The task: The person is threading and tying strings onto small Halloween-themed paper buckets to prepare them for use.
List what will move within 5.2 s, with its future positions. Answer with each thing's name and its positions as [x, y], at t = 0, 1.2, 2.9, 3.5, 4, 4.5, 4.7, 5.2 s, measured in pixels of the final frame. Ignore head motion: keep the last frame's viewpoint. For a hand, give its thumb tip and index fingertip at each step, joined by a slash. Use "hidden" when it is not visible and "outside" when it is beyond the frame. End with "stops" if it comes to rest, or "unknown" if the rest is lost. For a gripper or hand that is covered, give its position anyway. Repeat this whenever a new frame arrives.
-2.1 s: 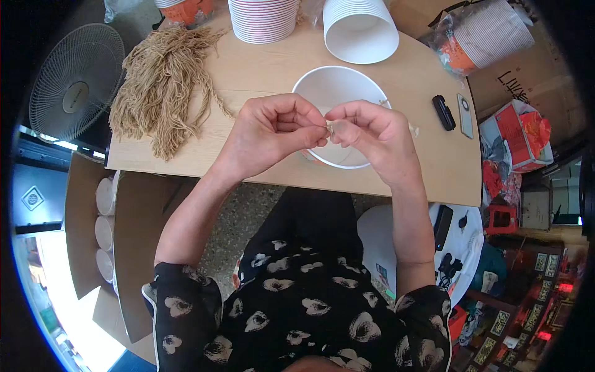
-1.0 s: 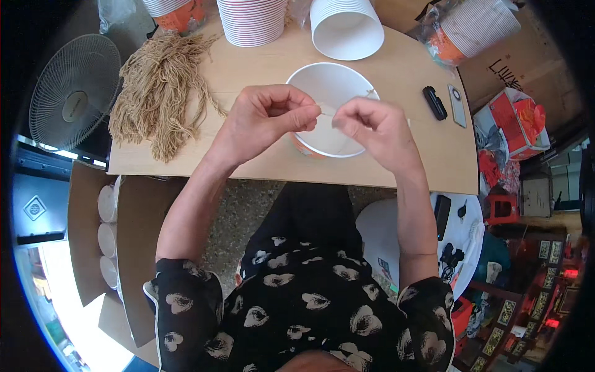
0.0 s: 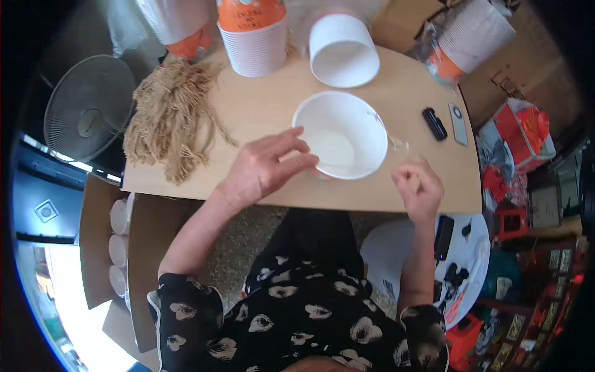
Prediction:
orange Halloween paper bucket: [339, 136] outside [248, 7] [248, 7] [248, 7] [248, 7] [248, 7] hidden
orange Halloween paper bucket: [345, 63] [345, 63] [339, 63] [361, 88] [323, 123] [310, 128] stops
piece of tan twine: hidden hidden hidden hidden hidden [211, 128] [246, 172] [281, 212]
left hand: [298, 167]/[313, 156] [213, 3]/[217, 7] [311, 65]/[304, 62] [306, 102]/[299, 87] [211, 111]/[207, 111] [216, 125]/[214, 125] [248, 177]/[247, 174] [233, 209]/[233, 212]
right hand: [395, 174]/[401, 173] outside [367, 72]/[372, 77] [395, 93]/[400, 95] [368, 123]/[372, 127] [361, 160]/[360, 165] [296, 201]/[282, 180] [346, 214]/[344, 213]

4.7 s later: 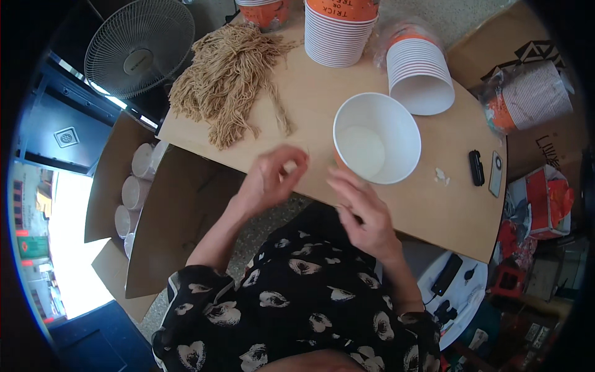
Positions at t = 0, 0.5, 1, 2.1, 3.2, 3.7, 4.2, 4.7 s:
orange Halloween paper bucket: [376, 139] [376, 139] [376, 139] [376, 139] [382, 152] [382, 146] [379, 140] [381, 141]
piece of tan twine: [299, 160] [323, 209] [361, 219] [351, 226] [357, 183] [326, 212] [335, 192] [312, 156]
left hand: [300, 166]/[300, 162] [279, 193]/[277, 196] [289, 193]/[285, 195] [345, 209]/[348, 207] [353, 172]/[346, 156] [353, 171]/[348, 155] [345, 177]/[341, 161] [301, 154]/[302, 148]
right hand: [343, 205]/[338, 183] [380, 229]/[377, 227] [431, 236]/[430, 237] [402, 180]/[404, 172] [370, 184]/[372, 174] [369, 168]/[361, 161] [361, 164]/[362, 163] [365, 154]/[362, 153]

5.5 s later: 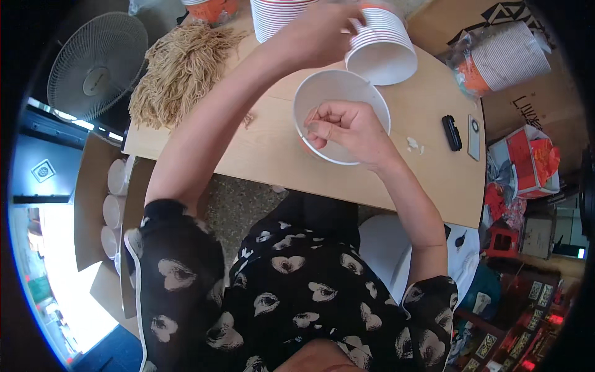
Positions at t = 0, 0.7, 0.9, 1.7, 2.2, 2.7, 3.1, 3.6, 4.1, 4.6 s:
piece of tan twine: [308, 116] [317, 121] [321, 119] [324, 127] [334, 130] [335, 131] [336, 130] [330, 131] [323, 131] [324, 125]
left hand: [360, 37]/[371, 28] [313, 135]/[313, 129] [313, 134]/[313, 129] [314, 134]/[315, 131] [334, 129]/[333, 131] [330, 133]/[332, 135] [324, 130]/[328, 134] [321, 140]/[324, 136] [319, 136]/[320, 117] [315, 133]/[318, 132]
right hand: [315, 126]/[311, 128] [332, 113]/[321, 119] [335, 117]/[326, 133] [336, 144]/[337, 143] [343, 140]/[342, 135] [348, 128]/[348, 127] [350, 127]/[349, 128] [336, 123]/[334, 126] [328, 125]/[326, 127] [333, 100]/[326, 98]

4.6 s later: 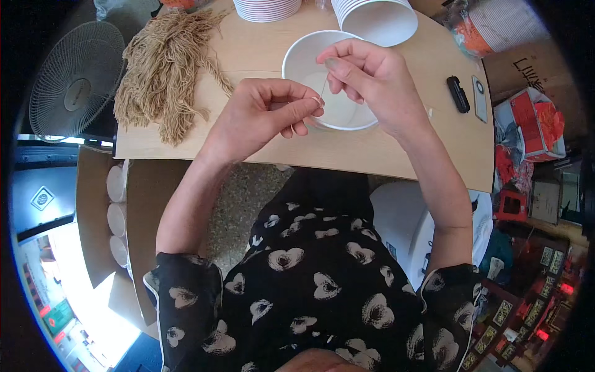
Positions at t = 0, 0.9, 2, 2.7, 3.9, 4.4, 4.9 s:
piece of tan twine: [323, 93] [319, 99] [324, 112] [323, 104] [326, 111] [318, 101] [312, 103]
right hand: [329, 64]/[320, 63] [328, 111]/[330, 102] [328, 109]/[332, 109] [329, 103]/[331, 103] [335, 91]/[325, 95] [324, 100]/[322, 96] [324, 103]/[323, 101]

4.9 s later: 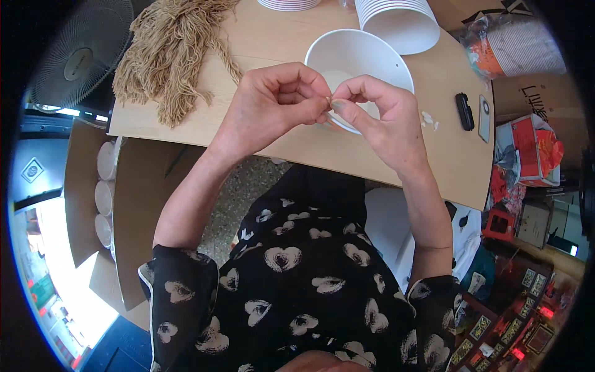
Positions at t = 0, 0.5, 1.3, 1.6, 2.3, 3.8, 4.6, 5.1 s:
piece of tan twine: [329, 101] [328, 110] [334, 111] [333, 108] [337, 112] [348, 125] [356, 113] [318, 108]
right hand: [341, 104]/[341, 101] [335, 104]/[332, 99] [339, 101]/[335, 103] [338, 96]/[333, 98] [345, 90]/[342, 97] [390, 160]/[389, 160] [374, 194]/[370, 193] [361, 165]/[355, 168]

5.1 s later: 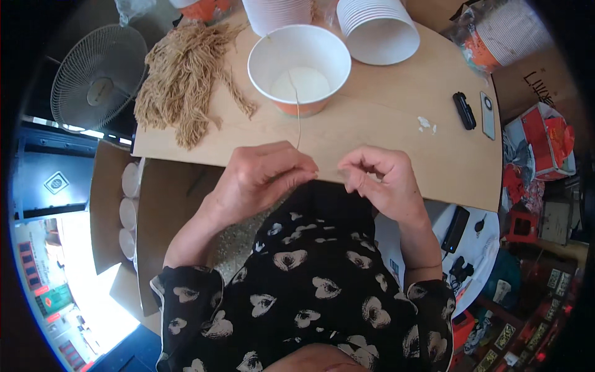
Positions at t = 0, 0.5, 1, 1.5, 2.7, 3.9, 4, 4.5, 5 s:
orange Halloween paper bucket: [298, 68] [298, 68] [298, 68] [315, 84] [312, 83] [313, 76] [316, 76] [321, 77] [316, 73]
piece of tan twine: [298, 126] [304, 114] [290, 111] [286, 90] [303, 113] [295, 119] [294, 116] [300, 57] [321, 78]
left hand: [308, 180]/[310, 170] [330, 185]/[332, 173] [262, 140]/[263, 133] [273, 142]/[283, 132] [299, 119]/[299, 117] [300, 125]/[296, 120] [293, 124]/[289, 117] [300, 46]/[305, 35] [310, 72]/[322, 66]
right hand: [344, 171]/[340, 175] [342, 176]/[342, 179] [344, 95]/[339, 85] [310, 121]/[309, 113] [316, 116]/[311, 105] [303, 106]/[307, 107] [305, 102]/[309, 104] [300, 96]/[301, 98] [334, 70]/[332, 72]

